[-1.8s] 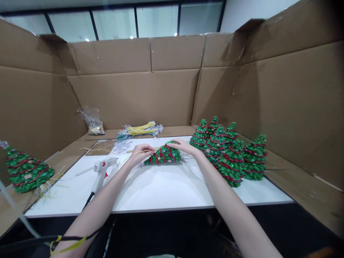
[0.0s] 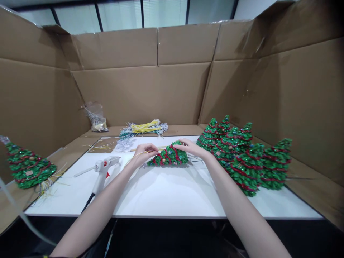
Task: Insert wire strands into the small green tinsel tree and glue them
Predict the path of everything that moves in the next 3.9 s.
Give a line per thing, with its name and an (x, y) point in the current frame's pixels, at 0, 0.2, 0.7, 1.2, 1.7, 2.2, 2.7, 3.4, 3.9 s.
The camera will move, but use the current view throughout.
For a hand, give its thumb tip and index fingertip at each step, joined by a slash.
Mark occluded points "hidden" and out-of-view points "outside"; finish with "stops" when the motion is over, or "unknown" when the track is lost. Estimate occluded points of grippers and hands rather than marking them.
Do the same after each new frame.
yellow wire strand with white tip: (132, 158) (133, 157) (132, 157) (133, 158) (134, 159) (133, 160) (134, 159) (126, 173) (135, 164)
left hand: (158, 152)/(157, 152) (158, 153)/(158, 153) (158, 152)/(158, 152) (157, 151)/(159, 149) (158, 151)/(159, 151) (158, 151)/(157, 153) (158, 151)/(158, 153) (151, 156)/(152, 161) (151, 155)/(153, 160)
right hand: (174, 146)/(175, 148) (174, 146)/(175, 147) (174, 146)/(174, 147) (175, 142)/(175, 147) (175, 142)/(174, 146) (175, 143)/(174, 147) (175, 142)/(174, 147) (185, 156)/(184, 143) (190, 164)/(186, 148)

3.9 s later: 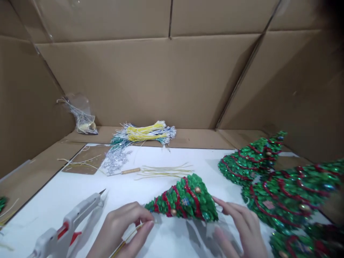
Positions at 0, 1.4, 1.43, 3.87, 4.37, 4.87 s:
small green Christmas tree with red garland: (185, 201) (185, 206) (185, 206) (189, 215) (189, 215) (189, 211)
yellow wire strand with white tip: (117, 250) (89, 249) (89, 248) (120, 222) (113, 226) (116, 232)
left hand: (151, 219)/(154, 228) (153, 199)/(153, 202) (153, 199)/(152, 202) (172, 205)/(169, 201) (169, 203)/(167, 199) (163, 199)/(165, 199)
right hand: (221, 229)/(216, 200) (204, 201)/(200, 179) (203, 201)/(200, 179) unknown

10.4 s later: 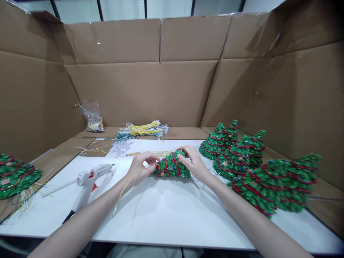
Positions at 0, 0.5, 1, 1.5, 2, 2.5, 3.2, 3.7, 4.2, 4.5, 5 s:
small green Christmas tree with red garland: (172, 166) (173, 168) (171, 169) (172, 168) (172, 168) (172, 169) (172, 168) (172, 168) (172, 173) stops
yellow wire strand with white tip: (127, 183) (123, 184) (121, 182) (121, 181) (120, 182) (121, 182) (121, 182) (119, 183) (118, 181) stops
right hand: (179, 155)/(177, 153) (180, 155)/(179, 156) (179, 155)/(178, 155) (179, 155)/(175, 153) (179, 155)/(175, 155) (178, 155)/(175, 154) (179, 155)/(175, 154) (179, 155)/(175, 154) (178, 157)/(178, 163) (178, 157)/(178, 161) (178, 159)/(175, 158)

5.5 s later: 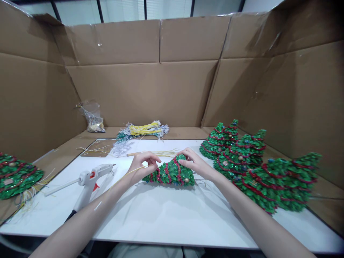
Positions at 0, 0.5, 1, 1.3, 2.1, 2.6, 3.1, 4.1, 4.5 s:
small green Christmas tree with red garland: (173, 172) (174, 177) (176, 180) (176, 178) (172, 172) (173, 165) (173, 165) (171, 165) (167, 165)
yellow wire strand with white tip: (119, 181) (119, 183) (118, 185) (132, 191) (133, 199) (133, 189) (133, 184) (133, 177) (134, 167)
left hand: (157, 165)/(160, 164) (158, 171)/(163, 169) (161, 175)/(166, 174) (162, 177)/(168, 177) (159, 168)/(164, 169) (160, 166)/(165, 167) (160, 165)/(161, 166) (159, 166)/(161, 165) (156, 165)/(158, 164)
right hand: (178, 160)/(176, 158) (179, 161)/(177, 160) (178, 159)/(180, 167) (179, 155)/(181, 164) (179, 165)/(197, 169) (180, 155)/(191, 164) (180, 154)/(194, 166) (174, 157)/(181, 169) (169, 159)/(173, 168)

